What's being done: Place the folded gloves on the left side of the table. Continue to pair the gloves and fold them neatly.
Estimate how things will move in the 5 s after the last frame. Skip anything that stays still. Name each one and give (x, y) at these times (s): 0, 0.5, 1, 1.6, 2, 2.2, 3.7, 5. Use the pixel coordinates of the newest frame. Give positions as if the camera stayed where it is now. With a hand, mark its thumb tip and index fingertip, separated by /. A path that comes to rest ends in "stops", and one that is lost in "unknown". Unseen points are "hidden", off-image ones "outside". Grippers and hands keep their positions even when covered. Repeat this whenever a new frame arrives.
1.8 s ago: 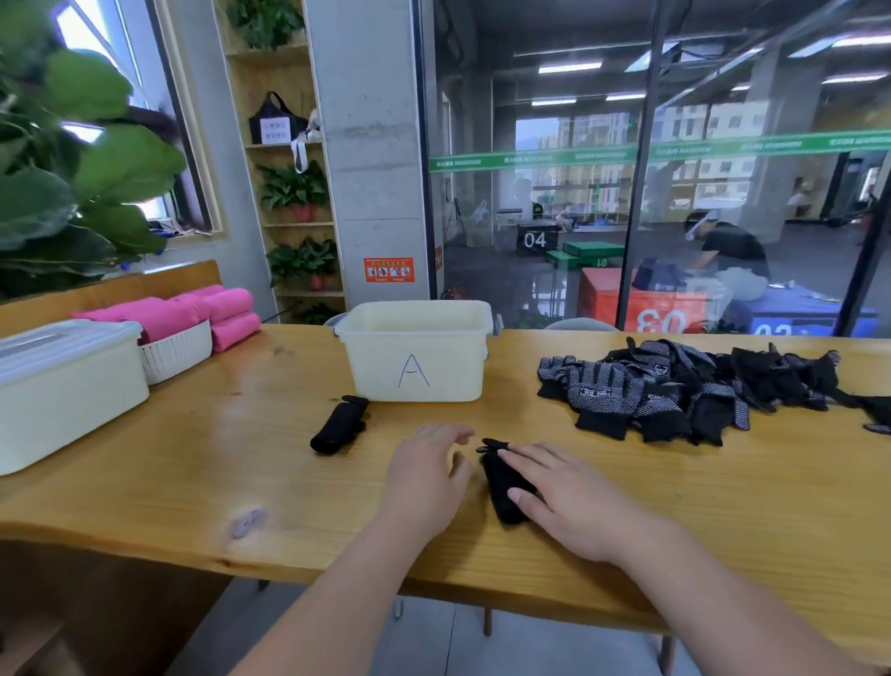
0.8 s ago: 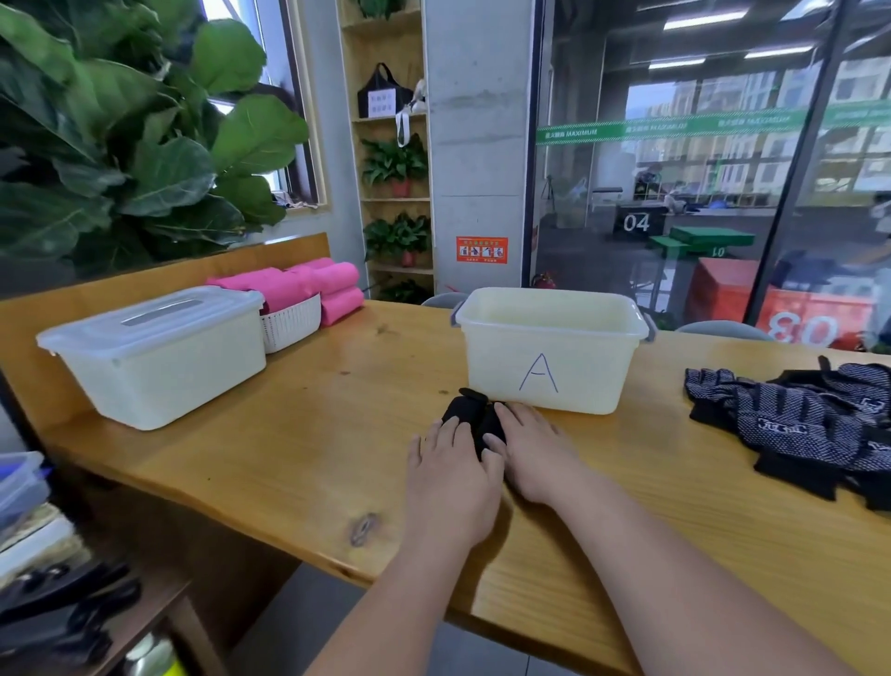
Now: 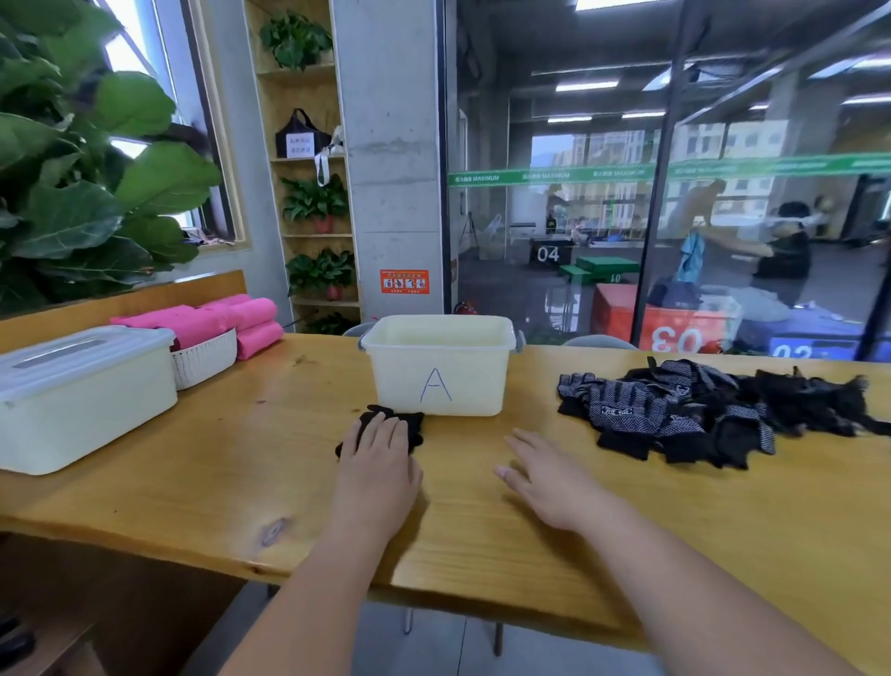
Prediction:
black dotted work glove: (626, 415) (626, 415) (604, 423) (553, 450) (542, 444) stops
left hand: (409, 468)/(398, 435) (570, 462)/(562, 425) (588, 472)/(580, 441) (579, 475)/(575, 463) (576, 470)/(569, 461) (583, 473)/(579, 463) (585, 473)/(583, 468) (595, 479)/(592, 473)
right hand: (497, 464)/(507, 432) (607, 475)/(619, 443) (614, 481)/(599, 461) (646, 469)/(655, 450) (642, 477)/(635, 473) (635, 480)/(619, 469) (648, 357)/(634, 347) (633, 472)/(625, 449)

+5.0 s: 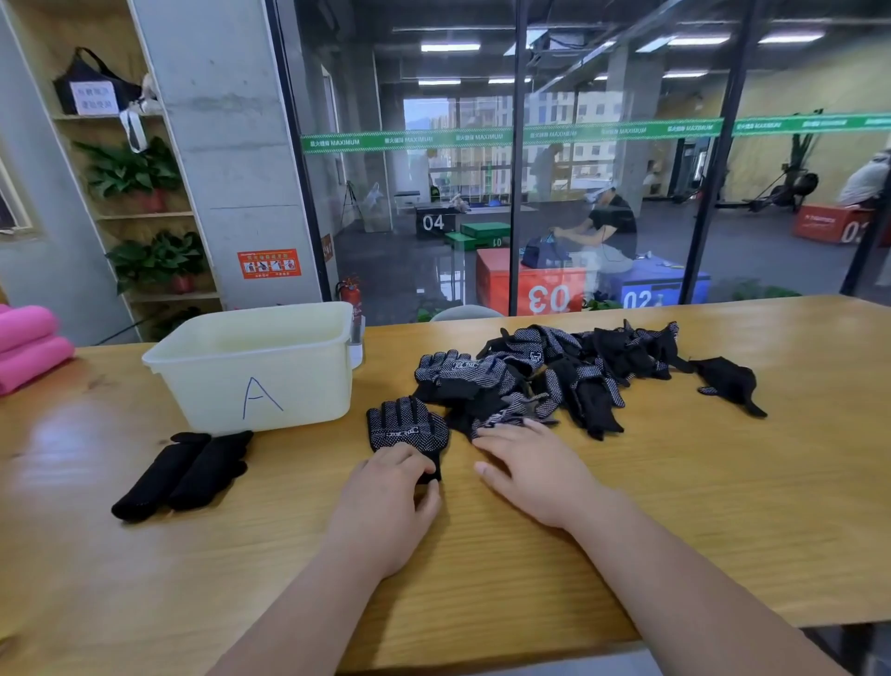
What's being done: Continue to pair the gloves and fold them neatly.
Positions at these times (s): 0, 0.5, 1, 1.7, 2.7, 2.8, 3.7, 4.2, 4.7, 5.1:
black dotted work glove: (408, 433) (408, 433) (408, 433) (408, 433) (408, 433) (408, 433) (408, 433) (408, 433) (368, 483) (354, 501)
black dotted work glove: hidden hidden hidden (492, 408) (497, 404) (503, 395) (480, 474) (464, 496) stops
left hand: (436, 478)/(436, 469) (439, 480)/(439, 469) (440, 477)/(440, 465) (441, 477)/(440, 466) (425, 470)/(423, 470) (424, 468)/(422, 464) (399, 518)/(398, 512) (383, 552)/(385, 539) (369, 539)/(386, 486) (400, 520)/(380, 476)
right hand: (477, 460)/(473, 433) (530, 420)/(549, 405) (538, 386)/(530, 367) (511, 424)/(506, 402) (480, 427)/(470, 413) (496, 415)/(488, 410) (471, 381)/(458, 373) (470, 538)/(476, 529) (452, 535)/(450, 505) (451, 522)/(458, 472)

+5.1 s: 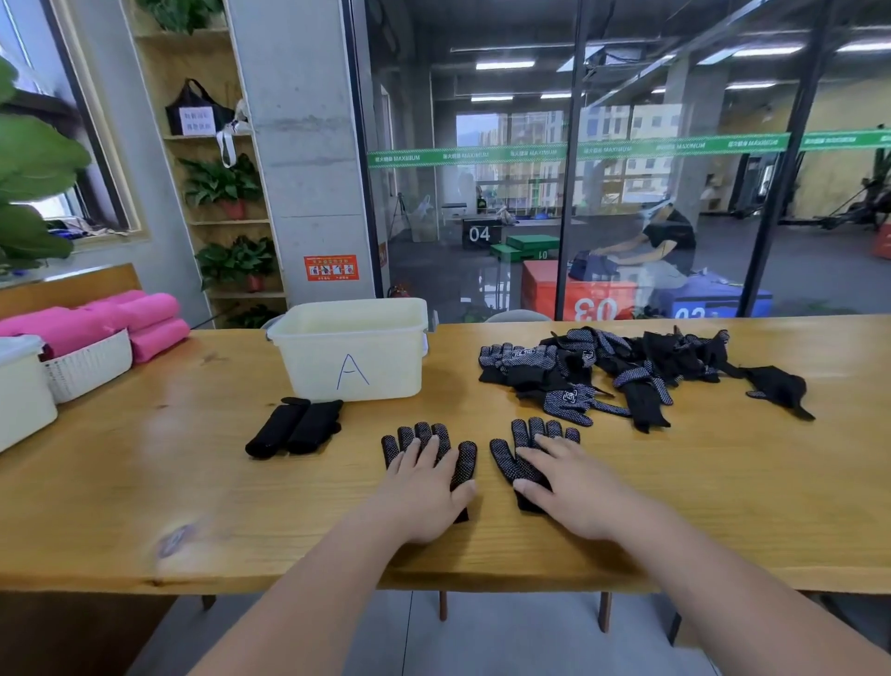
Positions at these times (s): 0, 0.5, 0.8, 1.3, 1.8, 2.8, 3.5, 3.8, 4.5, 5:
black dotted work glove: (433, 456) (433, 456) (433, 456) (429, 464) (414, 459) (469, 468) (506, 481) (482, 463) (482, 463) (486, 474)
black dotted work glove: (532, 460) (532, 460) (532, 460) (526, 473) (504, 454) (515, 461) (534, 432) (540, 442) (496, 436) (497, 447)
left hand: (473, 473)/(452, 441) (471, 446)/(448, 415) (469, 455)/(449, 422) (441, 485)/(446, 482) (433, 481)/(430, 483) (474, 460)/(465, 439) (501, 482)/(476, 447) (498, 481)/(469, 446) (492, 483)/(464, 432) (496, 487)/(461, 417)
right hand: (516, 478)/(520, 442) (497, 439)/(514, 411) (500, 457)/(515, 422) (526, 476)/(520, 477) (517, 488)/(502, 477) (558, 448)/(552, 455) (554, 386)/(532, 377) (540, 374)/(532, 358) (508, 462)/(498, 455) (516, 479)/(507, 476)

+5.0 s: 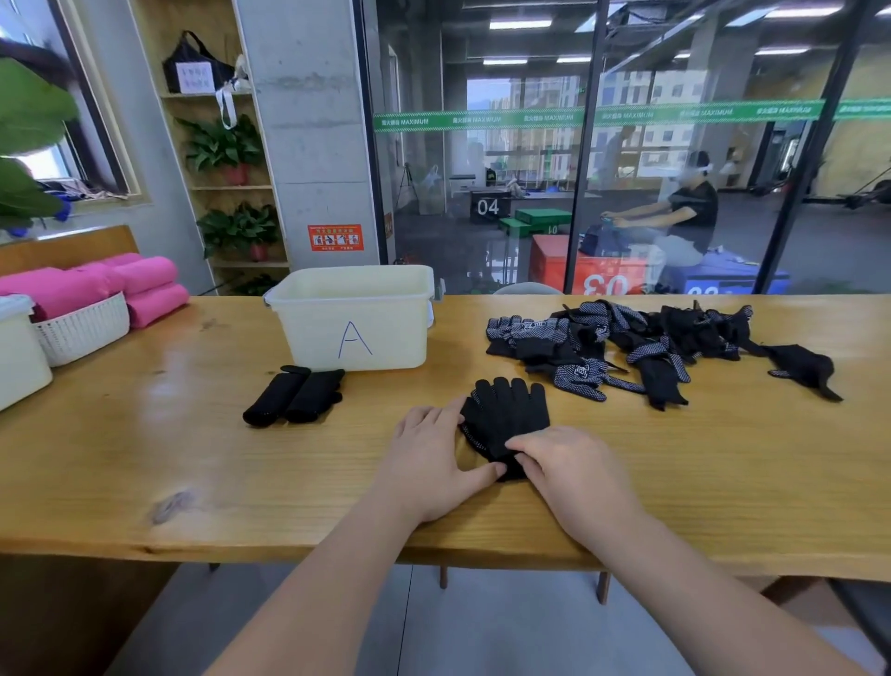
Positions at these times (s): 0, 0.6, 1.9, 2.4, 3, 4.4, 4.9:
left hand: (503, 462)/(468, 390) (505, 463)/(459, 389) (462, 430)/(453, 395) (497, 450)/(474, 415) (497, 461)/(490, 461) (500, 463)/(495, 441) (491, 452)/(492, 429)
right hand: (524, 454)/(515, 451) (524, 455)/(511, 447) (453, 418)/(473, 384) (506, 452)/(508, 417) (513, 480)/(515, 467) (518, 459)/(526, 447) (531, 444)/(526, 425)

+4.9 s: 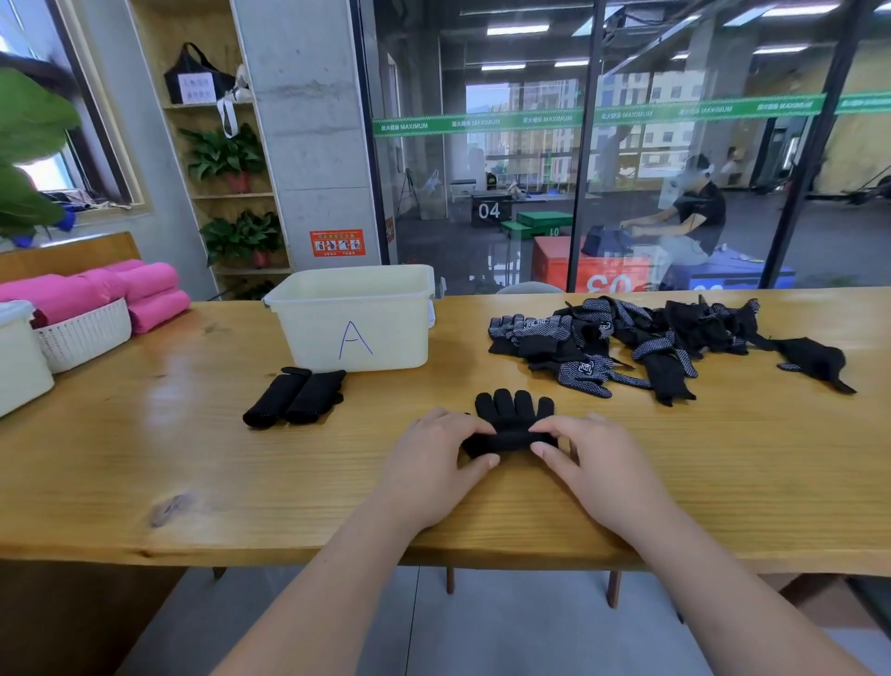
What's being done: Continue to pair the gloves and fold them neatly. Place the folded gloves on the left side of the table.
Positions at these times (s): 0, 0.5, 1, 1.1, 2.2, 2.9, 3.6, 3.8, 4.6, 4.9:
black dotted work glove: (510, 433) (512, 443) (512, 440) (512, 440) (514, 446) (464, 450) (368, 408) (356, 397) (351, 388) (351, 388)
black dotted work glove: (510, 426) (512, 438) (512, 434) (512, 434) (514, 443) (464, 447) (368, 405) (355, 395) (351, 387) (351, 387)
left hand: (495, 450)/(495, 426) (484, 437)/(493, 414) (501, 454)/(497, 428) (498, 456)/(496, 425) (501, 454)/(500, 434) (405, 425)/(411, 404) (334, 407)/(318, 383) (327, 402)/(311, 384) (340, 398)/(326, 377) (386, 421)/(374, 393)
right hand: (535, 441)/(530, 422) (538, 433)/(540, 418) (539, 448)/(533, 432) (535, 452)/(532, 428) (537, 439)/(528, 429) (474, 448)/(464, 410) (372, 407)/(378, 375) (355, 398)/(365, 367) (367, 386)/(380, 361) (429, 394)/(437, 367)

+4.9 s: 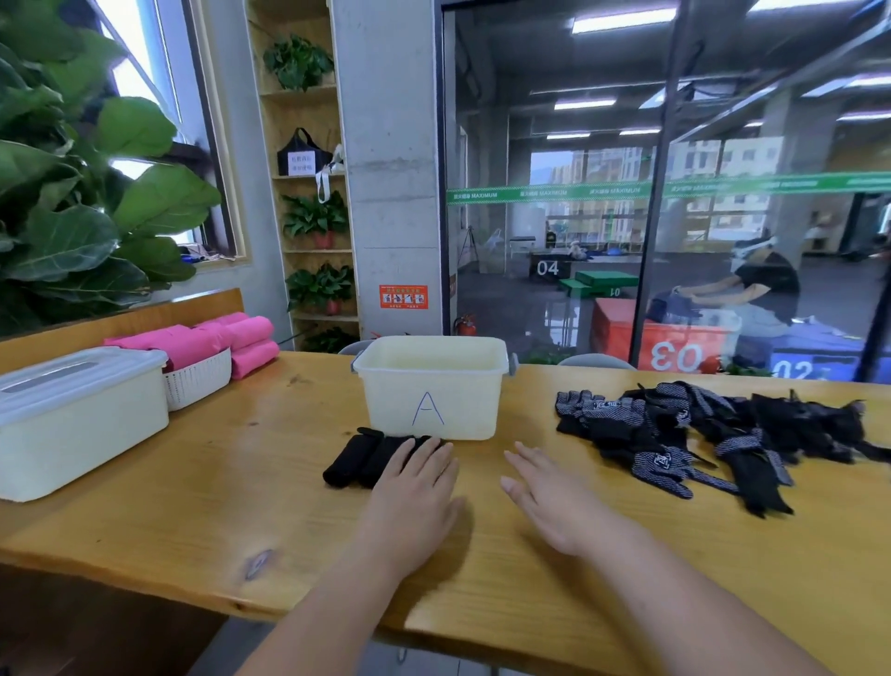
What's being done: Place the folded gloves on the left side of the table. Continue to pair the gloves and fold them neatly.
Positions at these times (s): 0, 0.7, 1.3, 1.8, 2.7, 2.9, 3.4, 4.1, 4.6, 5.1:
black dotted work glove: (664, 467) (664, 467) (661, 474) (665, 487) (631, 492) (628, 465) (622, 408) (607, 482) stops
black dotted work glove: (755, 468) (755, 468) (755, 468) (755, 468) (755, 468) (755, 468) (755, 468) (710, 458) (701, 468) (699, 470)
left hand: (458, 498)/(447, 467) (646, 502)/(633, 464) (645, 501)/(629, 460) (654, 517)/(653, 509) (612, 501)/(622, 503) (608, 419)/(624, 416) (616, 376)/(627, 370) (630, 501)/(620, 481) (621, 506)/(615, 485) (618, 505)/(608, 489)
right hand: (503, 477)/(508, 447) (665, 497)/(663, 473) (668, 496)/(667, 493) (703, 494)/(706, 490) (703, 496)/(690, 494) (704, 496)/(689, 495) (704, 498)/(689, 498) (696, 491)/(692, 484) (711, 499)/(717, 500) (717, 499)/(718, 494)

